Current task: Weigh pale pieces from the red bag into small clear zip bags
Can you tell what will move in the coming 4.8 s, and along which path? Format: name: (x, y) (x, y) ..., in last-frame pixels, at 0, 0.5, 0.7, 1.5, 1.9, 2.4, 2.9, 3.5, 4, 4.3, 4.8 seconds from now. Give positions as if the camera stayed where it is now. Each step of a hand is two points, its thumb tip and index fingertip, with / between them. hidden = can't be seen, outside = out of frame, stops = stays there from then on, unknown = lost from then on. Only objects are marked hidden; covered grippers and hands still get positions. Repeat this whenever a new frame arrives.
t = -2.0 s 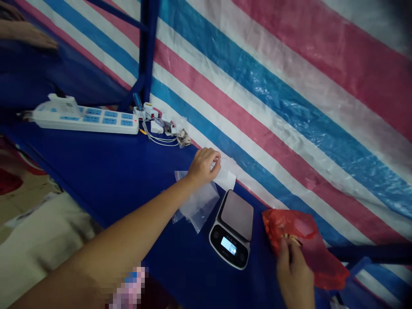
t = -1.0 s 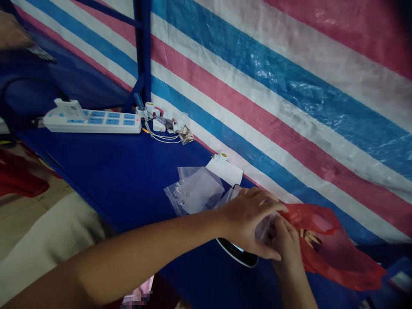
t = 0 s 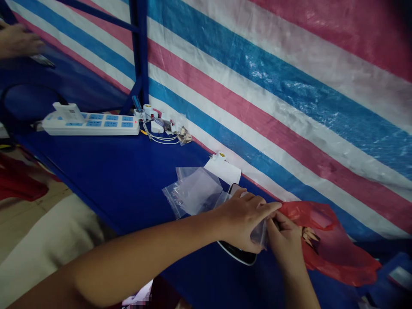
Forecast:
small clear zip bag: (248, 221) (245, 212) (249, 212) (251, 212) (251, 211) (252, 211) (251, 213) (252, 215) (248, 214) (248, 214) (248, 211)
handful of pale pieces: (310, 237) hidden hidden hidden hidden (334, 244) (322, 235) (317, 236) (313, 238) (322, 242) (323, 239)
left hand: (264, 245)/(281, 205) (252, 213)/(278, 196) (259, 222)/(272, 193) (256, 216)/(273, 193) (256, 215)/(272, 194) (257, 215)/(270, 195) (257, 215)/(271, 195) (257, 221)/(271, 200) (253, 219)/(266, 196) (255, 218)/(265, 195) (251, 216)/(263, 195)
right hand: (262, 215)/(264, 224) (295, 208)/(275, 208) (296, 208)/(293, 212) (297, 226)/(295, 222) (312, 229)/(313, 227) (317, 232)/(326, 239) (312, 232)/(317, 232) (305, 230)/(315, 234) (305, 229)/(317, 237) (312, 232)/(323, 237) (311, 232)/(320, 236)

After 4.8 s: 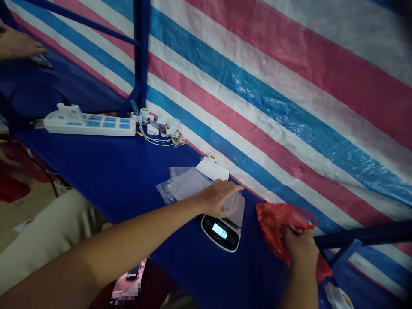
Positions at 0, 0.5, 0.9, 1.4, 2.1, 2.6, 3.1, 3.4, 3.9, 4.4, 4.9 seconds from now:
small clear zip bag: (232, 204) (232, 205) (229, 198) (234, 207) (236, 204) (220, 181) (200, 193) (200, 193) (201, 191) (209, 183) (227, 193)
handful of pale pieces: (296, 231) (296, 232) (301, 231) (267, 214) (261, 214) (263, 213) (259, 214) (264, 216) (262, 216) (263, 216) (261, 211)
left hand: (234, 209)/(244, 190) (235, 211)/(245, 193) (235, 206)/(242, 185) (242, 228)/(247, 192) (244, 215)/(248, 190) (229, 185)/(234, 169) (206, 180)/(216, 168) (205, 179)/(216, 167) (206, 180)/(216, 170) (219, 183)/(216, 165) (236, 200)/(239, 178)
right hand: (287, 226)/(295, 230) (286, 226)/(293, 228) (290, 222)/(302, 229) (266, 204)/(269, 205) (258, 204)/(257, 204) (262, 201)/(258, 209) (256, 202)/(255, 207) (259, 203)/(258, 209) (257, 204)/(255, 209) (258, 203)/(256, 210) (258, 202)/(254, 204)

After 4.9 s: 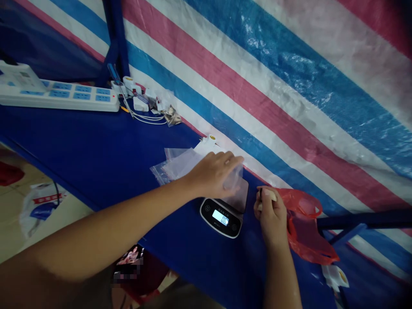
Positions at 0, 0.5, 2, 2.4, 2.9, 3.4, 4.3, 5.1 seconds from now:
small clear zip bag: (229, 179) (235, 200) (233, 200) (233, 200) (232, 201) (231, 199) (232, 192) (234, 202)
handful of pale pieces: (267, 197) (257, 203) (258, 209) (265, 208) (262, 208) (259, 210) (254, 213) (266, 198)
left hand: (239, 186)/(243, 161) (244, 210)/(253, 183) (242, 217)/(258, 194) (245, 215)/(262, 198) (243, 213)/(265, 191) (242, 209)/(264, 187) (242, 202)/(256, 169) (249, 217)/(261, 185)
right hand: (264, 189)/(258, 190) (245, 200)/(248, 196) (242, 209)/(237, 203) (252, 206)/(248, 201) (247, 199)/(242, 194) (241, 198)/(237, 195) (235, 208)/(236, 207) (268, 195)/(268, 189)

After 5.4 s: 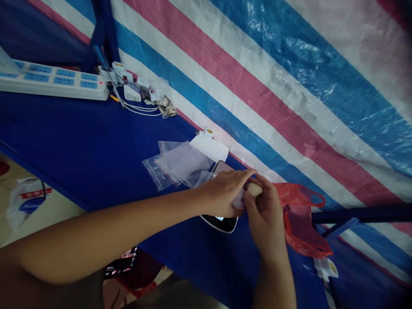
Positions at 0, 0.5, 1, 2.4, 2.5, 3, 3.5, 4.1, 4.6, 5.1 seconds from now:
small clear zip bag: (230, 196) (230, 196) (233, 195) (236, 188) (237, 188) (236, 188) (252, 185) (233, 183) stops
handful of pale pieces: (254, 189) (247, 192) hidden (233, 190) (233, 190) (233, 190) (256, 192) (230, 175) stops
left hand: (246, 207)/(259, 173) (244, 205)/(261, 173) (236, 195)/(276, 180) (216, 152)/(204, 157) (223, 159)/(210, 162) (223, 171)/(221, 164) (227, 159)/(222, 153) (213, 152)/(214, 147) (208, 150)/(204, 154) (209, 151)/(205, 154)
right hand: (247, 191)/(255, 175) (241, 193)/(256, 188) (235, 196)/(253, 170) (269, 184)/(266, 196) (270, 184)/(266, 194) (265, 184)/(262, 188) (278, 166)/(273, 163) (264, 209)/(266, 209) (287, 213)/(287, 209) unknown

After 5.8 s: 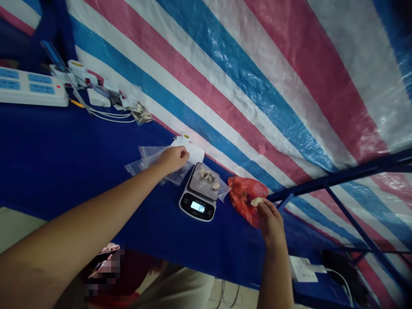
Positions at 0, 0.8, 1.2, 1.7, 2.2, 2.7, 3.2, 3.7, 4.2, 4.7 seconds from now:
single pale piece: (257, 202) (212, 185) stops
left hand: (189, 154)/(184, 158) (202, 162)/(190, 168) (192, 146)/(185, 146) (190, 149)/(177, 154) (191, 148)/(177, 155) (190, 147)/(183, 150) (192, 144)/(190, 141) (191, 140)/(186, 154) (191, 147)/(175, 154) (190, 151)/(178, 157)
right hand: (257, 202)/(258, 199) (226, 191)/(226, 192) (234, 193)/(235, 197) (236, 195)/(241, 212) unknown

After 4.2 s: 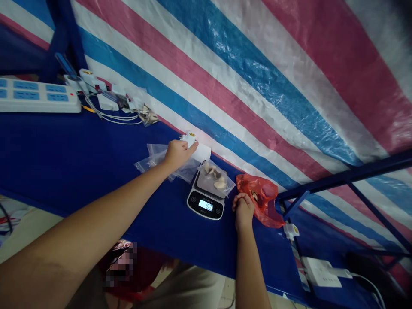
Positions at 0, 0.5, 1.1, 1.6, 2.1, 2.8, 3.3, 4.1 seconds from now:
small clear zip bag: (217, 179) (217, 179) (218, 175) (218, 174) (217, 179) (217, 179) (220, 176) (140, 102)
handful of pale pieces: (213, 173) (213, 173) (216, 176) (209, 172) (213, 175) (213, 175) (215, 174) (139, 109)
single pale piece: (220, 184) (220, 184) (216, 179) (212, 174) (213, 180) (213, 180) (214, 179) hidden
left hand: (197, 145)/(181, 153) (196, 149)/(184, 156) (196, 151)/(185, 155) (195, 152)/(186, 155) (195, 151)/(187, 154) (195, 152)/(187, 155) (195, 153)/(188, 155) (198, 158)/(195, 163)
right hand: (238, 200)/(238, 199) (243, 195)/(242, 196) (230, 165)/(226, 162) (240, 170)/(241, 169) (237, 193)/(235, 198) (237, 193)/(234, 198) (235, 170)/(237, 171) (162, 87)/(157, 83)

